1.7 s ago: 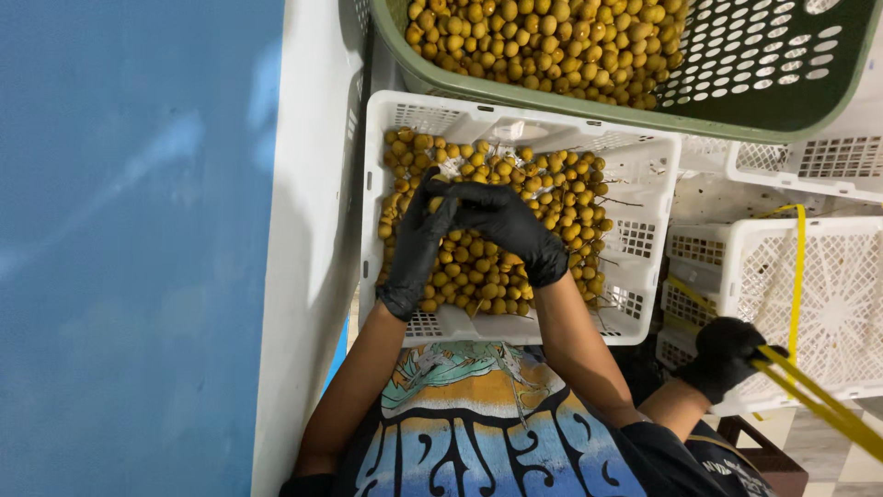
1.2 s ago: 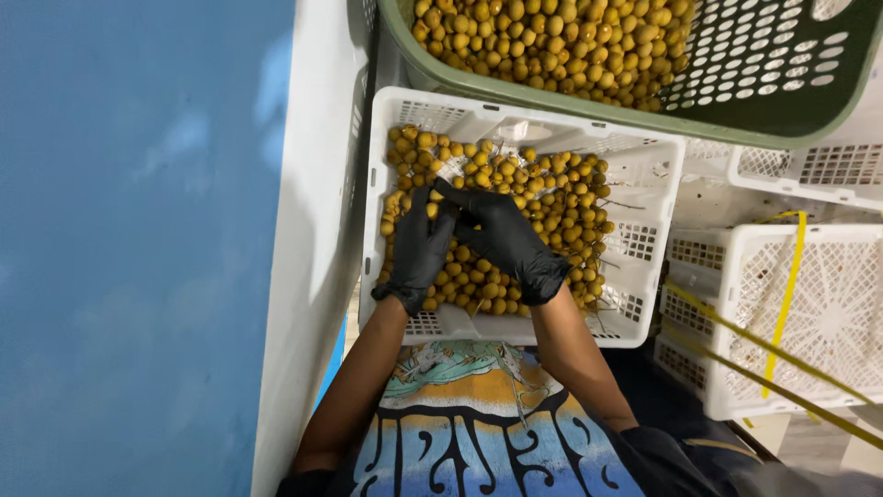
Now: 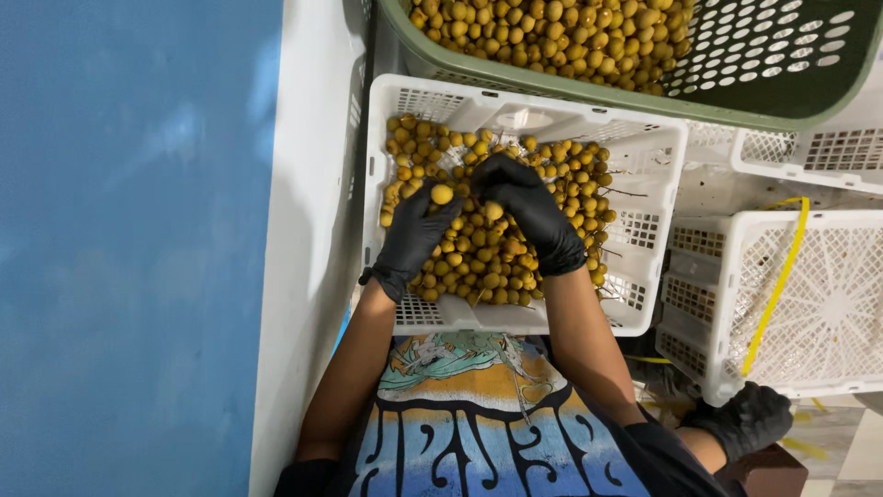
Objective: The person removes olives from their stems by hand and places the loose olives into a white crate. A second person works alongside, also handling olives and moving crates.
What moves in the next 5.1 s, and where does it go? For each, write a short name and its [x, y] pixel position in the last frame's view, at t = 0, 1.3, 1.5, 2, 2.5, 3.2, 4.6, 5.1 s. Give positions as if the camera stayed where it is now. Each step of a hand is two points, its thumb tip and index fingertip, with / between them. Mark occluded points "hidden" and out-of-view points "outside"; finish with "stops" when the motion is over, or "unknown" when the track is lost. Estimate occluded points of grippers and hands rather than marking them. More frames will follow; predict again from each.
small olive sprig: [443, 196] [457, 218] [455, 201] [492, 197] hidden hidden hidden hidden
left hand: [455, 207]/[451, 195] [445, 200]/[460, 192] [458, 210]/[462, 201] [491, 224]/[488, 183] [467, 225]/[463, 213] [452, 215]/[448, 195] [438, 178]/[429, 160] [470, 221]/[466, 217]
right hand: [479, 191]/[475, 177] [456, 222]/[453, 203] [505, 209]/[490, 198] [512, 201]/[520, 157] [652, 195]/[657, 179] [466, 260]/[459, 237] [436, 194]/[430, 183] [560, 220]/[563, 210]

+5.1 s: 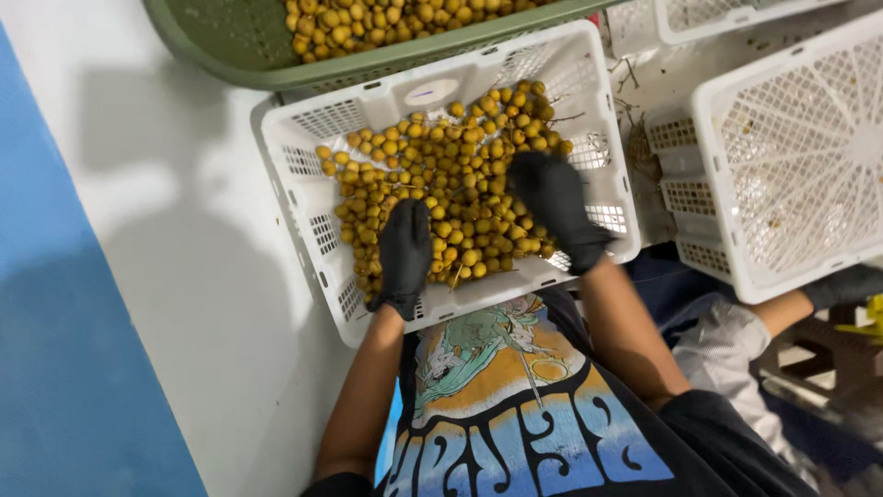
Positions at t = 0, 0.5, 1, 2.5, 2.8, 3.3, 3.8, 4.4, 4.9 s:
handful of loose olives: hidden hidden hidden hidden hidden [329, 176] [351, 216] [425, 176] hidden
left hand: [422, 209]/[420, 207] [369, 170]/[312, 156] [331, 144]/[328, 139] unknown
right hand: [511, 173]/[512, 161] [372, 142]/[363, 121] [360, 128]/[357, 130] outside [375, 142]/[342, 139] [331, 214]/[289, 177] [374, 258]/[328, 228] [413, 135]/[391, 166] outside

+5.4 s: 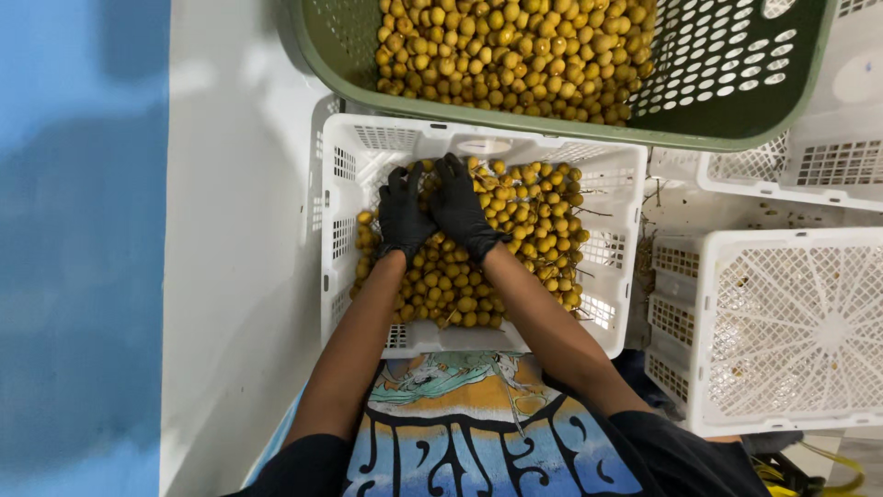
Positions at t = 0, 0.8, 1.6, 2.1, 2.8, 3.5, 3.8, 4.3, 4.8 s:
handful of loose olives: [426, 182] [426, 205] [473, 210] hidden hidden hidden hidden hidden hidden
yellow olive: hidden hidden hidden hidden hidden [469, 237] [601, 142] hidden hidden
left hand: [446, 201]/[423, 147] [446, 205]/[435, 191] [459, 196]/[469, 177] unknown
right hand: [420, 181]/[426, 134] [405, 187]/[407, 174] [490, 175]/[476, 171] [661, 100]/[634, 97] [495, 209]/[498, 191] [464, 245]/[468, 230] [573, 167]/[592, 144] [509, 166]/[525, 155] [458, 283]/[457, 259]

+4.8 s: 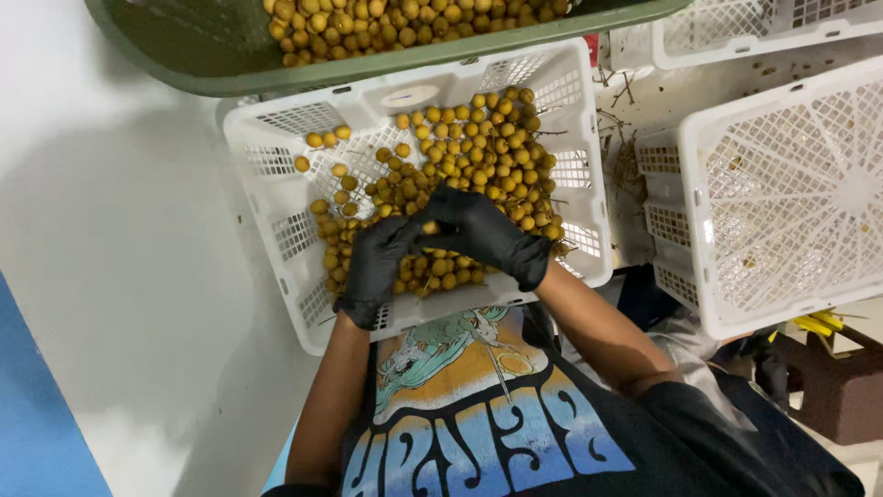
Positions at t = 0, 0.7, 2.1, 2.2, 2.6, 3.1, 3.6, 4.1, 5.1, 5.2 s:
yellow olive: [430, 228] [437, 179] hidden hidden hidden hidden hidden hidden hidden hidden
left hand: [416, 232]/[418, 228] [401, 237]/[401, 232] [387, 232]/[354, 200] [384, 236]/[352, 205] [394, 239]/[368, 206] [400, 245]/[377, 212] [381, 247]/[383, 228] [369, 246]/[374, 239] [433, 218]/[425, 208] [430, 218]/[423, 208]
right hand: [426, 245]/[417, 220] [461, 224]/[433, 209] [570, 344]/[545, 305] [556, 357]/[527, 320] [526, 373]/[488, 333] [489, 388]/[434, 340] [444, 247]/[417, 209] [458, 244]/[438, 225] [453, 219]/[438, 191] [447, 219]/[439, 193]

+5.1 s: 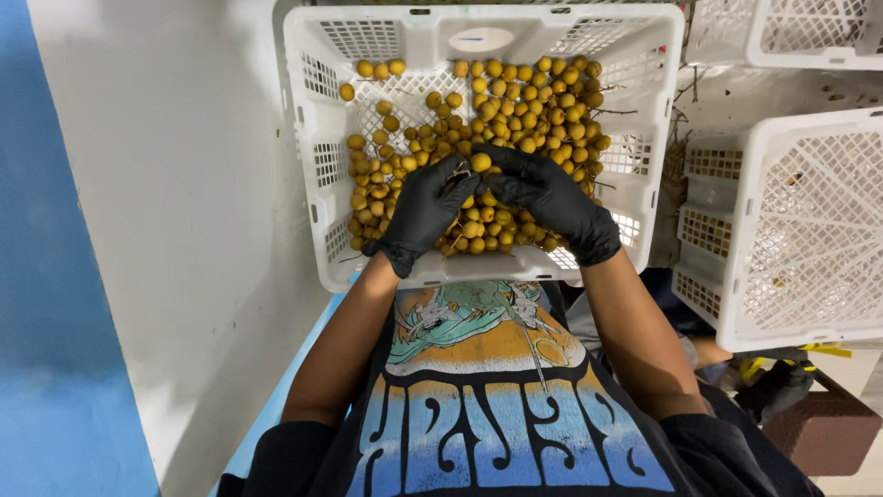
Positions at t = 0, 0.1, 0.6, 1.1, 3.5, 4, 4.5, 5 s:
small olive sprig: [472, 166] [471, 165] [465, 165] [444, 162] [409, 169] hidden hidden hidden
branched stem with olives: hidden hidden hidden [473, 226] [473, 226] [466, 218] [462, 214] [471, 208]
left hand: [476, 179]/[469, 167] [473, 178]/[468, 167] [453, 173]/[458, 180] [418, 151]/[438, 135] [398, 154]/[399, 136] [636, 126]/[630, 90] [431, 213]/[435, 194] [437, 193]/[440, 173]
right hand: [495, 184]/[484, 153] [488, 183]/[484, 155] [475, 171]/[476, 153] [442, 193]/[449, 145] [607, 44]/outside [681, 183]/[686, 158] [483, 238]/[451, 188] [488, 229]/[476, 183]

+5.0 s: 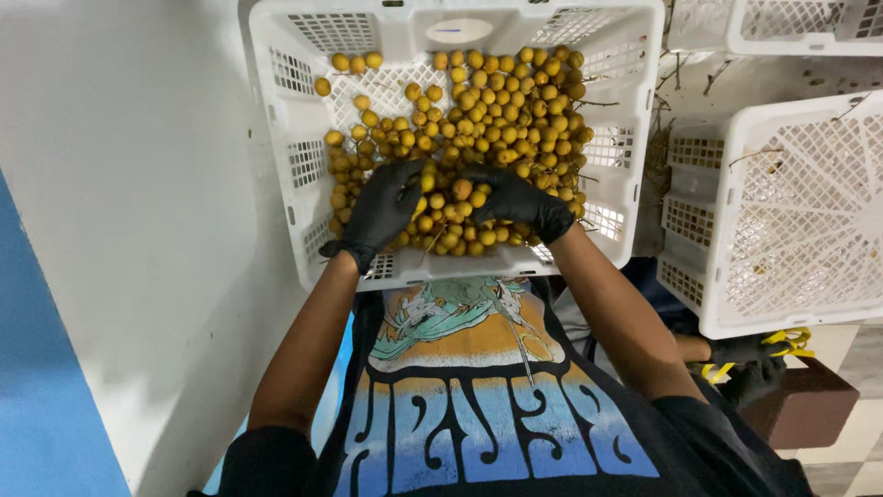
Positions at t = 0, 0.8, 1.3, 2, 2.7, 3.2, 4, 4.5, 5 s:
branched stem with olives: [450, 202] [467, 167] [455, 176] [453, 178] [444, 165] [437, 173] [467, 166] [439, 179] [651, 161]
left hand: [417, 187]/[419, 165] [437, 160]/[442, 140] [449, 179]/[452, 184] [451, 173]/[450, 167] [434, 136]/[456, 118] [404, 133]/[425, 115] [454, 162]/[455, 148] [431, 154]/[444, 164] [654, 164]/[646, 146]
right hand: [471, 222]/[458, 175] [515, 144]/[491, 119] [472, 173]/[460, 142] [459, 189]/[465, 167] [446, 189]/[440, 164] [485, 139]/[471, 128] [486, 149]/[478, 114] [546, 90]/[541, 60] outside

